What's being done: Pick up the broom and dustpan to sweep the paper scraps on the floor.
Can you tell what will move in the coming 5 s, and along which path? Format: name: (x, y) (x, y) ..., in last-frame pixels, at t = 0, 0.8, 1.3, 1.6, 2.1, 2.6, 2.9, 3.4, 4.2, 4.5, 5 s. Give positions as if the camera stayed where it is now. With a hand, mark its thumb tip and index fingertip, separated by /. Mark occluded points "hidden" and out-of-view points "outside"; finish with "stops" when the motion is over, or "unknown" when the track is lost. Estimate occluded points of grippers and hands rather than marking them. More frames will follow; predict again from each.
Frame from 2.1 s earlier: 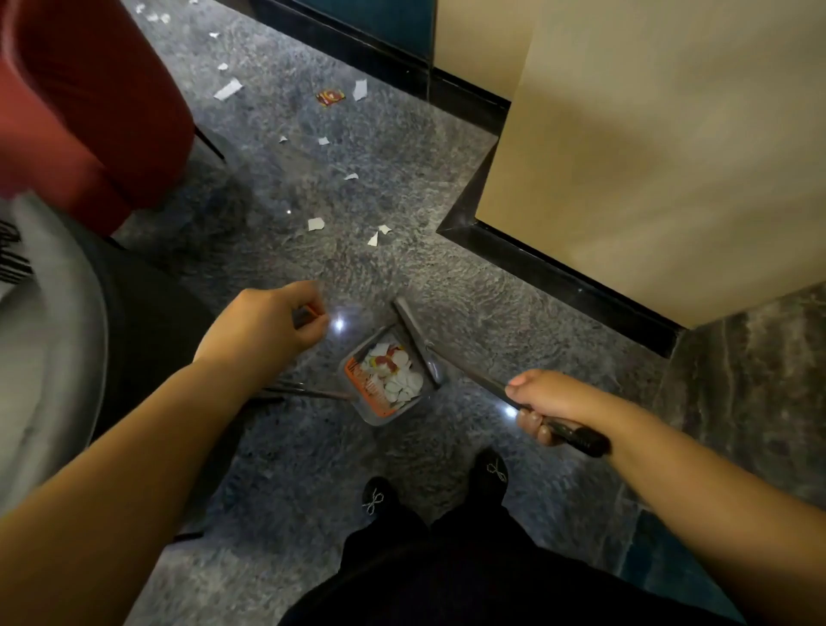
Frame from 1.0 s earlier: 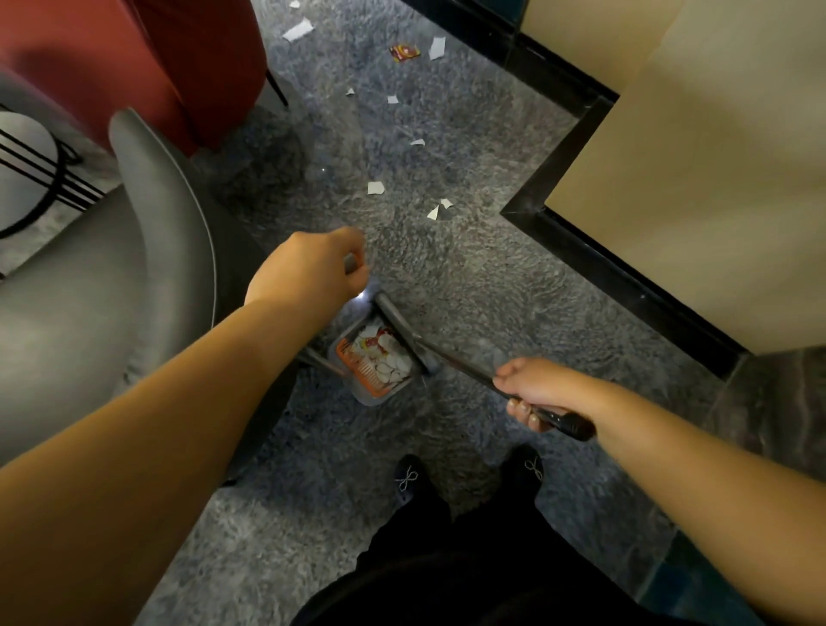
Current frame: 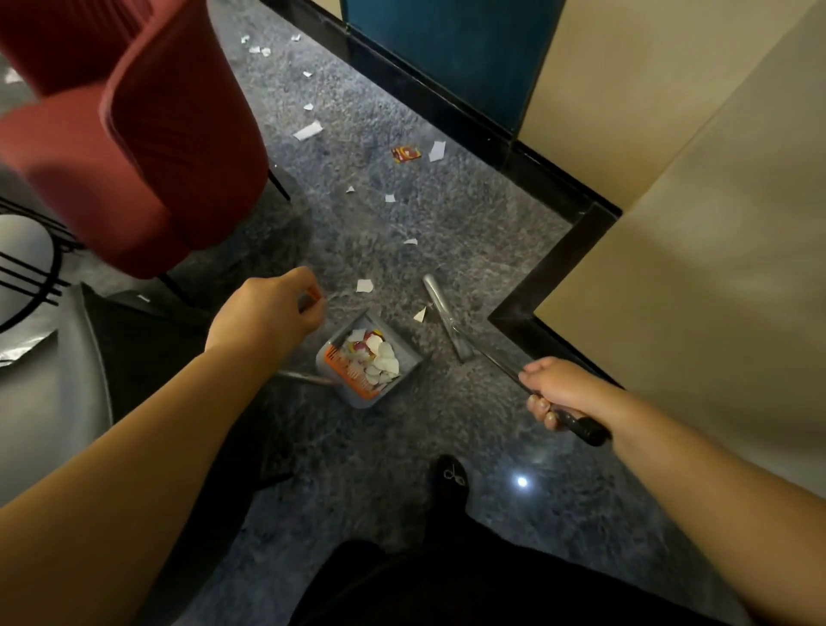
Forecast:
long-handled broom: (480, 348) (463, 264) (417, 288) (409, 259) (400, 201) (416, 159) (402, 158) (333, 201) (340, 173) (320, 194) (317, 190)
gray dustpan with orange comb: (368, 360) (371, 250) (352, 246) (337, 235) (290, 200) (287, 159) (284, 148) (260, 159) (244, 153) (239, 158) (236, 160)
small white paper scrap: (410, 241) (410, 241) (410, 241) (410, 241) (410, 241) (410, 241) (388, 242) (331, 243) (277, 137) hidden hidden
left hand: (321, 298)/(310, 301) (360, 195)/(353, 195) (350, 186)/(342, 187) (304, 181)/(296, 184) (247, 152)/(239, 151) (253, 117)/(247, 110) (250, 111)/(244, 105) (231, 118)/(225, 115) (208, 107)/(203, 106) (209, 118)/(202, 117) (208, 116)/(200, 115)
right hand: (520, 375)/(518, 368) (480, 288)/(479, 305) (461, 301)/(457, 303) (452, 277)/(450, 277) (429, 211)/(427, 215) (442, 164)/(443, 177) (427, 167)/(428, 167) (365, 206)/(361, 204) (361, 181)/(362, 188) (346, 201)/(344, 201) (349, 194)/(347, 194)

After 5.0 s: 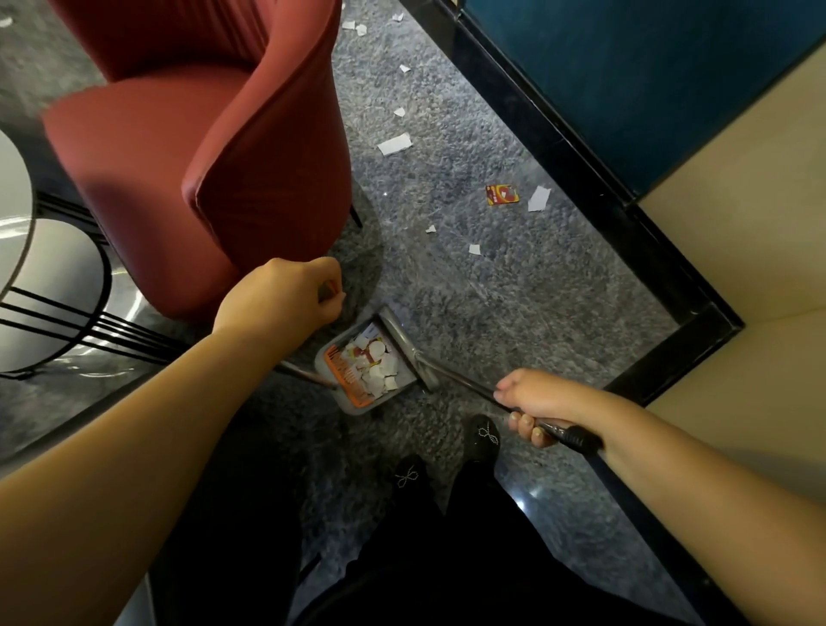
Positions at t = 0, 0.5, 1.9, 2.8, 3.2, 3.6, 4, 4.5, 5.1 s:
long-handled broom: (452, 374) (483, 339) (636, 111) (567, 145) (549, 165) (535, 163) (503, 187) (500, 200) (525, 139)
gray dustpan with orange comb: (369, 365) (388, 348) (534, 101) (509, 102) (502, 111) (480, 124) (466, 133) (458, 141) (463, 87)
red and yellow wrapper: (502, 195) (502, 195) (502, 195) (472, 203) (446, 226) (445, 230) (408, 258) (398, 262) (407, 219)
large white paper scrap: (538, 199) (538, 199) (538, 199) (496, 224) (472, 247) (470, 248) hidden hidden hidden
left hand: (340, 292)/(332, 293) (340, 274)/(332, 271) (480, 48)/(476, 38) (463, 58)/(455, 53) (462, 63)/(456, 57) (441, 67)/(434, 62) (433, 83)/(427, 79) (424, 87)/(416, 83) (418, 50)/(408, 46)
right hand: (496, 396)/(493, 395) (529, 371)/(524, 370) (656, 126)/(649, 141) (590, 162)/(588, 167) (583, 184)/(580, 186) (563, 177)/(563, 181) (547, 200)/(542, 205) (538, 212)/(533, 217) (558, 163)/(556, 161)

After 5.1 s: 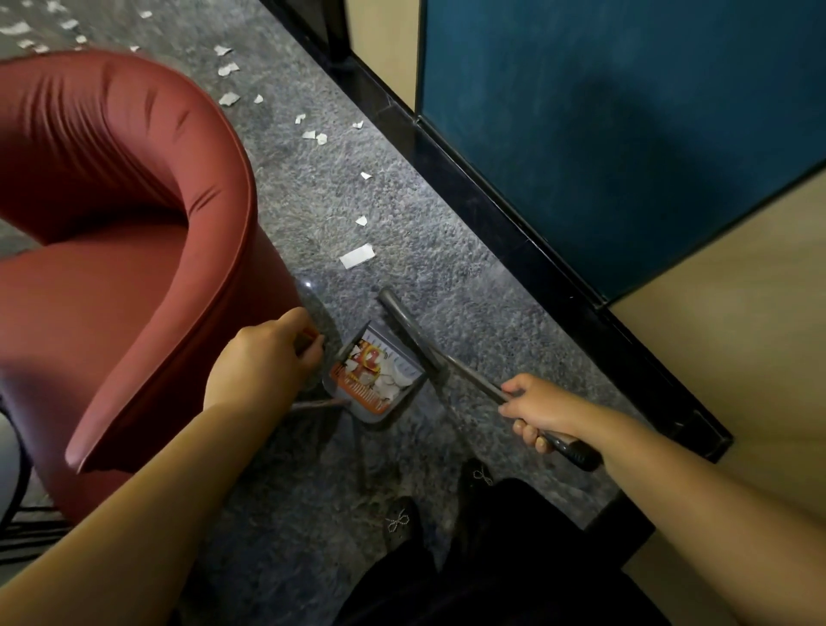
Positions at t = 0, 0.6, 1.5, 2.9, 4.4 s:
long-handled broom: (462, 369) (471, 216) (410, 105) (411, 118) (377, 6)
gray dustpan with orange comb: (374, 373) (411, 214) (369, 117) (371, 110) outside
red and yellow wrapper: (366, 358) (396, 214) (357, 123) (360, 118) outside
rectangular white paper scrap: (357, 256) (357, 256) (357, 256) (378, 99) outside
left hand: (319, 340)/(308, 337) (365, 189)/(355, 187) (323, 100)/(314, 100) (316, 93)/(308, 94) outside
right hand: (499, 406)/(499, 393) (520, 237)/(512, 231) (444, 107)/(438, 112) (452, 101)/(443, 114) (409, 4)/(407, 3)

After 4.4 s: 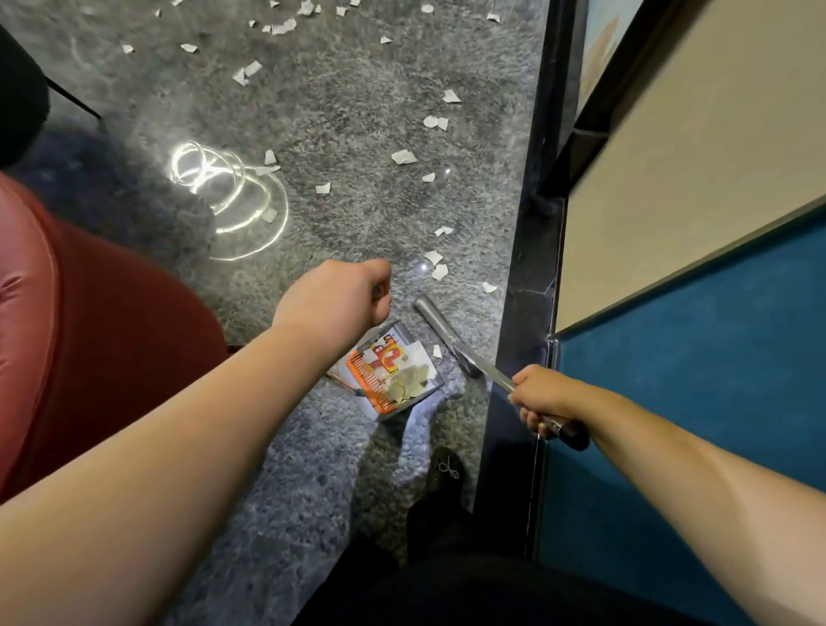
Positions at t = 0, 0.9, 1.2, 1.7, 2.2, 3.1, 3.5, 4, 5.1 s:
long-handled broom: (478, 361) (463, 349) (484, 308) (524, 231) (468, 206) (427, 202) (380, 224) (375, 229) (441, 47)
gray dustpan with orange comb: (390, 369) (372, 345) (369, 297) (399, 200) (401, 172) (343, 164) (323, 171) (310, 180) (357, 35)
red and yellow wrapper: (390, 354) (366, 329) (367, 281) (396, 186) (395, 160) (338, 153) (322, 159) (306, 172) (351, 29)
rectangular white paper scrap: (418, 359) (397, 340) (397, 289) (422, 193) (422, 164) (364, 157) hidden hidden hidden
left hand: (381, 297)/(377, 293) (327, 284)/(318, 280) (320, 237)/(312, 231) (362, 148)/(353, 144) (348, 129)/(338, 124) (291, 114)/(283, 112) (303, 118)/(296, 117) (282, 120)/(273, 121) outside
right hand: (521, 401)/(514, 404) (504, 397)/(494, 388) (518, 355)/(518, 350) (543, 268)/(538, 267) (494, 235)/(489, 236) (458, 217)/(456, 219) (416, 253)/(416, 251) (413, 254)/(414, 250) (468, 59)/(468, 62)

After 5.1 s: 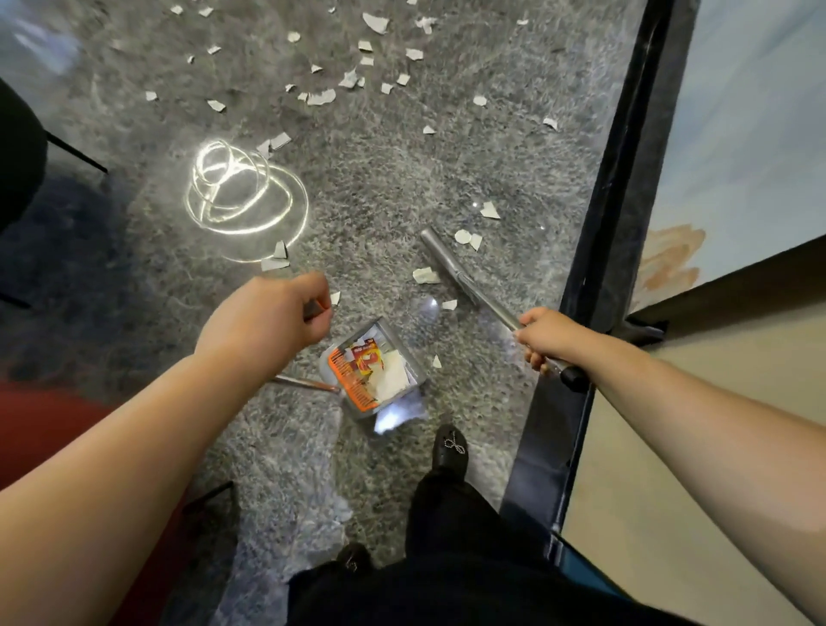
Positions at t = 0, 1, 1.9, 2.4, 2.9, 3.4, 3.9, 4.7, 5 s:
long-handled broom: (485, 299) (450, 375) (312, 385) (276, 266) (246, 194) (214, 223) (206, 321) (247, 295) (254, 279)
gray dustpan with orange comb: (372, 368) (351, 371) (203, 398) (120, 318) (101, 281) (93, 281) (89, 341) (104, 375) (101, 363)
red and yellow wrapper: (365, 358) (350, 361) (193, 393) (103, 317) (86, 282) (78, 283) (73, 342) (87, 378) (84, 366)
white paper scrap: (426, 275) (410, 337) hidden hidden hidden hidden hidden hidden hidden
left hand: (327, 314)/(319, 309) (314, 314)/(309, 314) (115, 339)/(101, 338) (13, 291)/outside outside (1, 260)/outside (1, 285)/outside outside outside
right hand: (517, 335)/(516, 320) (484, 426)/(479, 412) (351, 426)/(359, 403) (312, 285)/(317, 279) (278, 200)/(287, 206) (262, 221)/(260, 224) (261, 324)/(261, 318) (290, 313)/(295, 304) (294, 300)/(289, 307)

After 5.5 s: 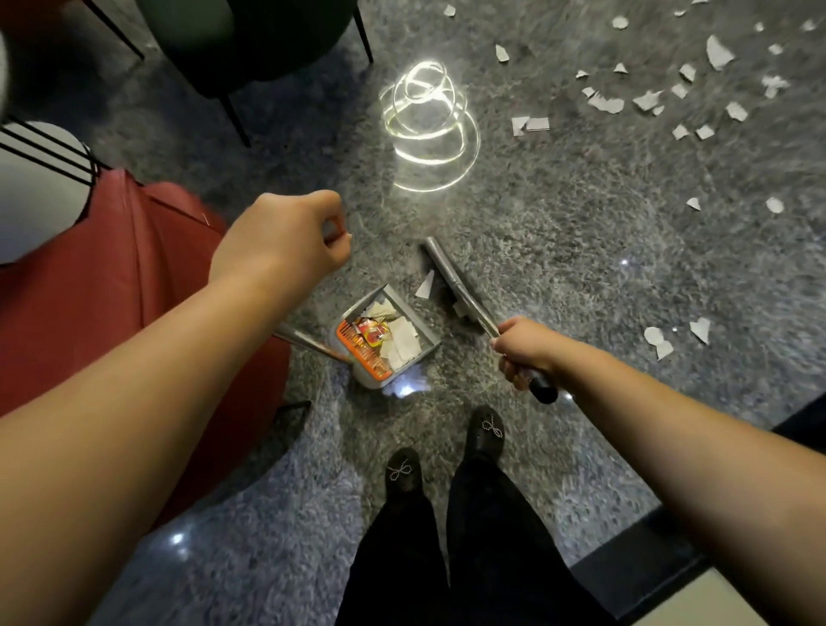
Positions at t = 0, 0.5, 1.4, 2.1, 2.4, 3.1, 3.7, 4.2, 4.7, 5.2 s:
long-handled broom: (472, 305) (442, 344) (520, 375) outside outside outside outside outside outside outside
gray dustpan with orange comb: (385, 336) (381, 345) (431, 363) (813, 347) outside outside outside outside outside outside
red and yellow wrapper: (372, 330) (369, 335) (419, 358) (803, 334) outside outside outside outside outside outside
left hand: (349, 234)/(334, 231) (355, 238)/(345, 239) (386, 261)/(370, 258) (787, 241)/(781, 236) outside outside outside outside outside outside
right hand: (499, 348)/(493, 350) (484, 375)/(477, 374) (566, 434)/(554, 410) outside outside outside outside outside outside outside

